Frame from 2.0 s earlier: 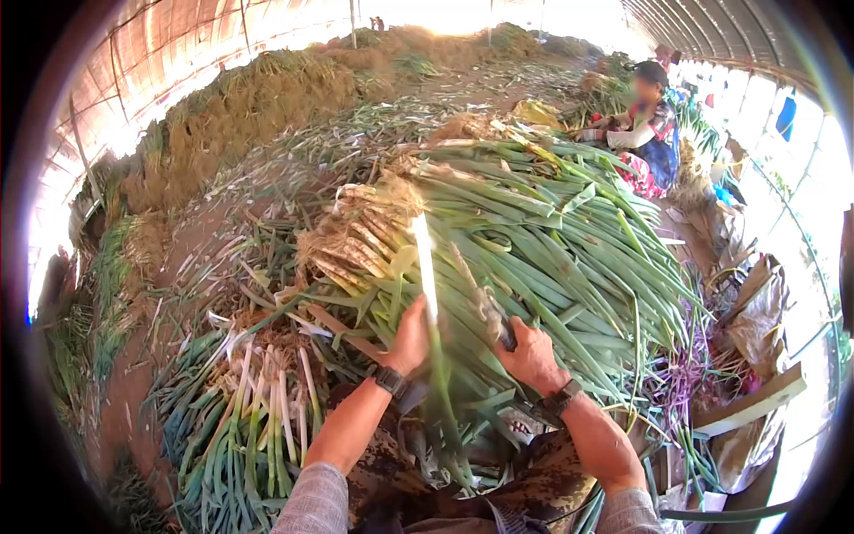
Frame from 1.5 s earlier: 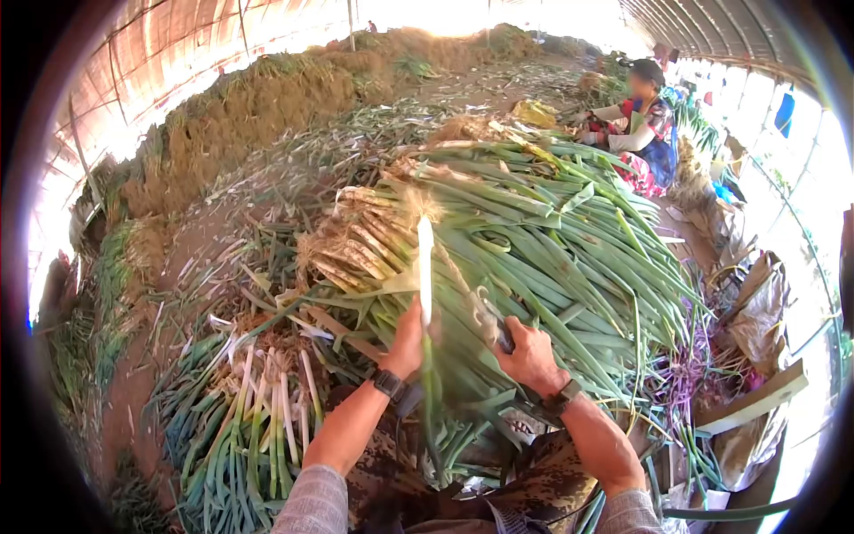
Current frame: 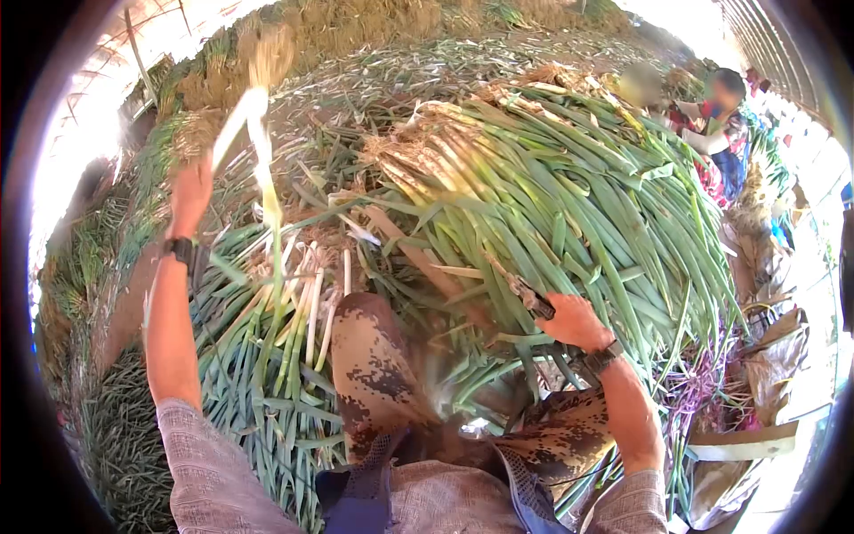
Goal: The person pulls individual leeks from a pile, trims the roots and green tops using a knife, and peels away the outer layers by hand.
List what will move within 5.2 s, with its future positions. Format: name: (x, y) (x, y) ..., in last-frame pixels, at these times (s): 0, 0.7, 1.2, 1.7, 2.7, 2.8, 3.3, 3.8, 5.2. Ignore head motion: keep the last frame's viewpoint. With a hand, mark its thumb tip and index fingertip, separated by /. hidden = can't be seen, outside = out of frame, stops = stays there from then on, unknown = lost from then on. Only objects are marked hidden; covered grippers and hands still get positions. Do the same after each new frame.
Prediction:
dark-handled knife: (523, 292) (518, 211) (534, 210) (537, 229) (473, 184) (486, 198) (522, 253) (524, 267) (484, 263)
leek with bushy roots: (264, 180) (289, 281) stops
thick leek: hidden (434, 168) (434, 168) (434, 168) (436, 201) (435, 202) (422, 199) (430, 218) (428, 234)
left hand: (211, 151)/(200, 162) (467, 199)/(461, 198) (480, 240)/(477, 244) (440, 190)/(448, 194) (465, 212)/(470, 222) (463, 212)/(468, 224) (434, 188)/(446, 191) (444, 215)/(444, 216) (442, 236)/(449, 245)
right hand: (540, 314)/(550, 306) (534, 225)/(545, 220) (554, 224)/(564, 216) (552, 237)/(560, 227) (487, 194)/(498, 186) (504, 206)/(515, 199) (536, 266)/(546, 257) (537, 280)/(546, 273) (496, 284)/(502, 272)

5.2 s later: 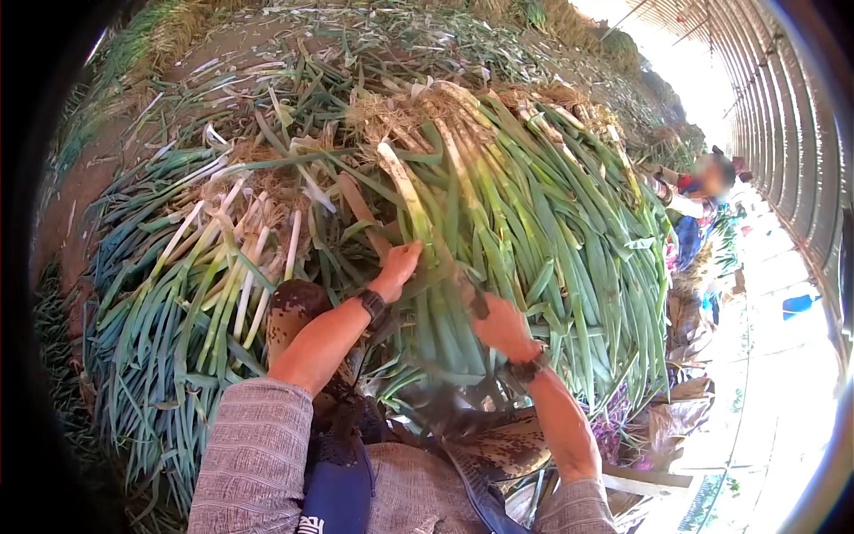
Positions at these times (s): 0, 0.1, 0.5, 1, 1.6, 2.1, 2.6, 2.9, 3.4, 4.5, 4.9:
dark-handled knife: (466, 287) (467, 287) (475, 322) (471, 330) (458, 315) (566, 267) (482, 300) (474, 294) (475, 302) (487, 274) (491, 266)
thick leek: (428, 251) (425, 246) (404, 257) (420, 236) (406, 230) (427, 243) (409, 254) (420, 270) (406, 262) (425, 233) (406, 232)
long green leek leaf: hidden hidden hidden hidden hidden (537, 221) (556, 334) (568, 327) (560, 327) hidden hidden
left hand: (423, 240)/(424, 248) (426, 246)/(422, 246) (404, 246)/(409, 248) (426, 240)/(425, 223) (392, 217)/(413, 224) (423, 229)/(435, 238) (415, 241)/(414, 252) (422, 264)/(418, 278) (420, 261)/(411, 258) (443, 197)/(453, 195) (436, 190)/(437, 193)
right hand: (474, 314)/(481, 300) (474, 310)/(480, 297) (486, 349)/(495, 337) (496, 348)/(496, 333) (476, 344)/(479, 328) (538, 289)/(533, 292) (494, 331)/(502, 323) (484, 323)/(495, 308) (486, 326)/(491, 315) (493, 298)/(503, 286) (498, 296)/(507, 285)

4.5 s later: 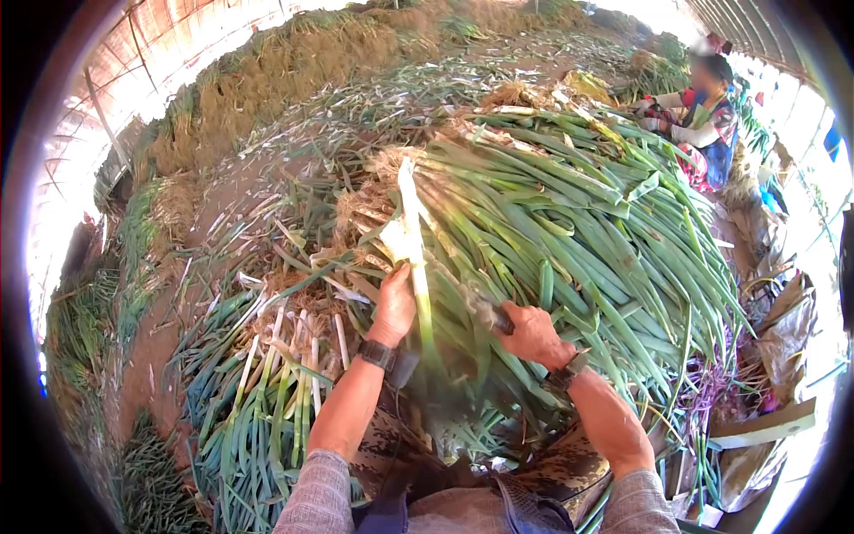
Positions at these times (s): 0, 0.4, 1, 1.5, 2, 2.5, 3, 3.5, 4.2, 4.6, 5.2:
dark-handled knife: (482, 307) (480, 299) (471, 296) (479, 297) (473, 324) (504, 306) (495, 291) (510, 308) (526, 321) (514, 331) (512, 318)
thick leek: (422, 294) (409, 299) (403, 310) (407, 311) (405, 309) (249, 197) (260, 366) stops
long leek: hidden hidden hidden hidden hidden (414, 300) (414, 300) (443, 261) (470, 297) (467, 313) (454, 339)
left hand: (406, 261)/(415, 255) (401, 258)/(407, 258) (386, 254)/(411, 280) (392, 260)/(414, 287) (367, 254)/(400, 269) (172, 177)/(187, 196) (381, 256)/(383, 260) (440, 241)/(437, 244) (457, 279)/(466, 275) (441, 273)/(465, 279) (418, 277)/(456, 312)
right hand: (497, 327)/(504, 311) (498, 323)/(506, 309) (489, 320)/(497, 303) (492, 322)/(501, 305) (497, 342)/(505, 327) (520, 333)/(530, 320) (507, 309)/(520, 301) (522, 330)/(531, 314) (539, 346)/(543, 325) (535, 346)/(540, 326) (526, 338)/(534, 319)

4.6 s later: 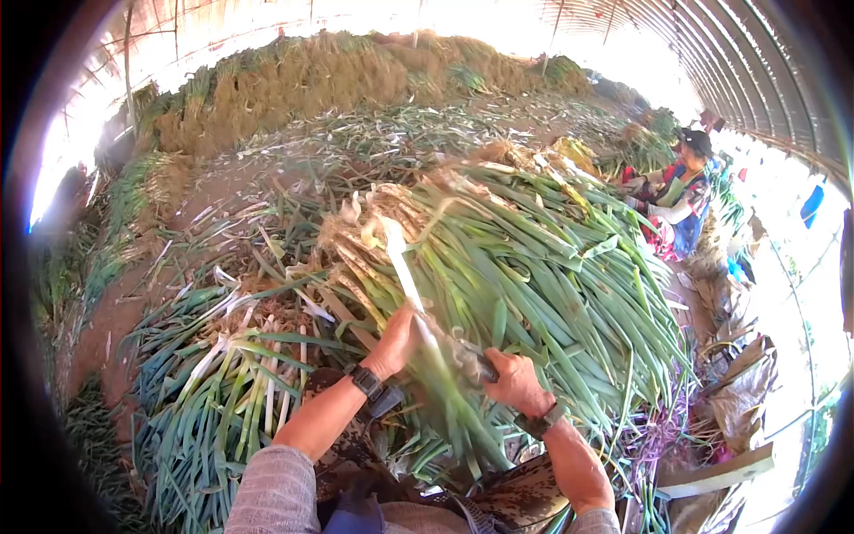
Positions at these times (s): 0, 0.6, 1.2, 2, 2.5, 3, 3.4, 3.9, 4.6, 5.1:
dark-handled knife: (464, 355) (463, 342) (441, 363) (444, 369) (446, 379) (438, 362) (442, 349) (452, 338) (456, 345) (449, 353)
long leek: (424, 331) (410, 349) (380, 325) (199, 253) (206, 340) stops
thin leek: hidden hidden hidden (371, 317) (382, 331) (392, 326) (392, 316) (410, 330) (411, 356) (417, 379)
left hand: (407, 293)/(427, 303) (387, 293)/(416, 329) (377, 299)/(382, 305) (217, 248)/(210, 257) (385, 325)/(383, 329) (379, 298)/(384, 302) (385, 297)/(391, 298) (411, 318)/(410, 309) (414, 348)/(416, 342) (419, 368)/(423, 365)
right hand: (482, 371)/(488, 353) (474, 361)/(483, 345) (462, 382)/(462, 364) (460, 388)/(469, 377) (459, 394)/(468, 385) (455, 382)/(460, 368) (454, 368)/(461, 354) (457, 356)/(466, 342) (463, 364)/(471, 352) (457, 370)/(470, 362)

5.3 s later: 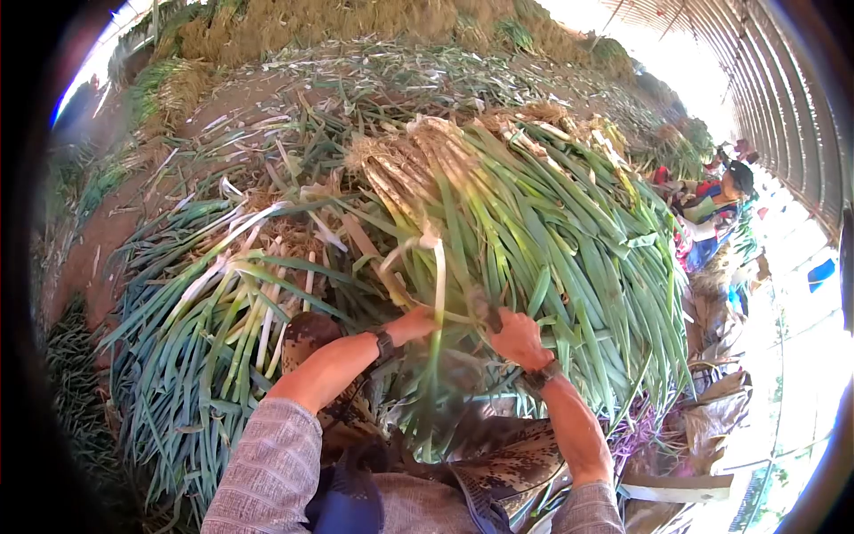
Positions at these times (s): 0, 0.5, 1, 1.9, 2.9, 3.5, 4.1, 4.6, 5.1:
dark-handled knife: (484, 310) (467, 319) (465, 345) (510, 291) (496, 312) (482, 336) (478, 355) (485, 386) (463, 359)
thin leek: (438, 331) (426, 326) (320, 152) hidden hidden hidden hidden hidden hidden
small bunch of leeks: hidden hidden hidden (411, 223) (420, 228) (429, 289) (432, 312) (430, 319) (424, 317)
left hand: (441, 321)/(443, 313) (428, 307)/(437, 313) (320, 125)/(319, 113) (459, 201)/(446, 193) (415, 200)/(387, 210) (424, 268)/(427, 274) (416, 307)/(425, 312) (408, 301)/(424, 308) (405, 304)/(422, 307)
right hand: (487, 326)/(498, 320) (485, 338)/(486, 330) (480, 373)/(483, 360) (507, 317)/(512, 316) (502, 335)/(510, 326) (493, 354)/(501, 344) (490, 374)/(498, 363) (497, 400)/(506, 388) (474, 372)/(483, 361)

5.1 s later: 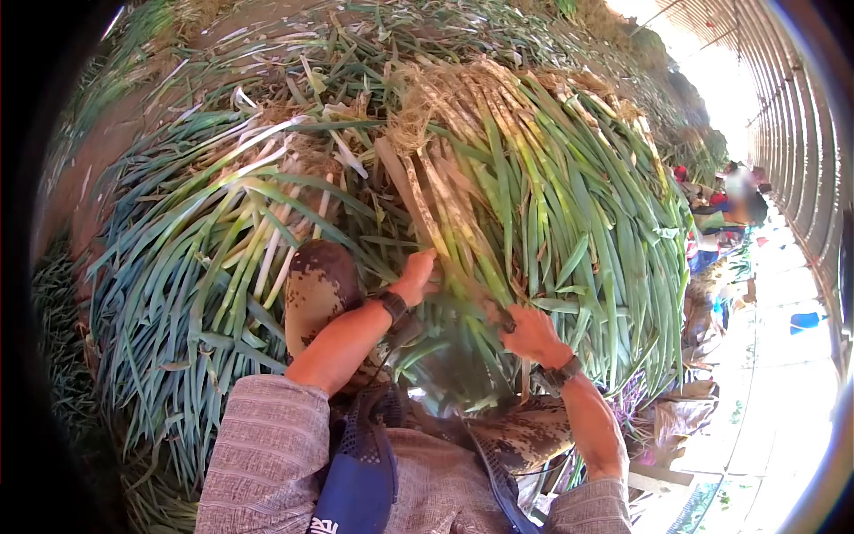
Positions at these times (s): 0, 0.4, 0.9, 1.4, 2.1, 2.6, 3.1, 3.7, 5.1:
dark-handled knife: (492, 311) (506, 329) (473, 262) (452, 220) (508, 297) (522, 305) (539, 318) (549, 321) (496, 259)
left hand: (437, 244)/(451, 249) (437, 246)/(445, 252) (435, 251)/(441, 254) (437, 244)/(432, 245) (437, 225)/(433, 229) (426, 219)/(423, 220) (448, 220)/(447, 223) (465, 209)/(468, 209) (430, 197)/(445, 206)
right hand: (503, 326)/(512, 316) (520, 348)/(527, 340) (485, 277)/(492, 273) (469, 232)/(474, 226) (516, 321)/(523, 307) (534, 325)/(539, 316) (554, 339)/(557, 330) (559, 345)/(564, 337) (513, 276)/(515, 265)

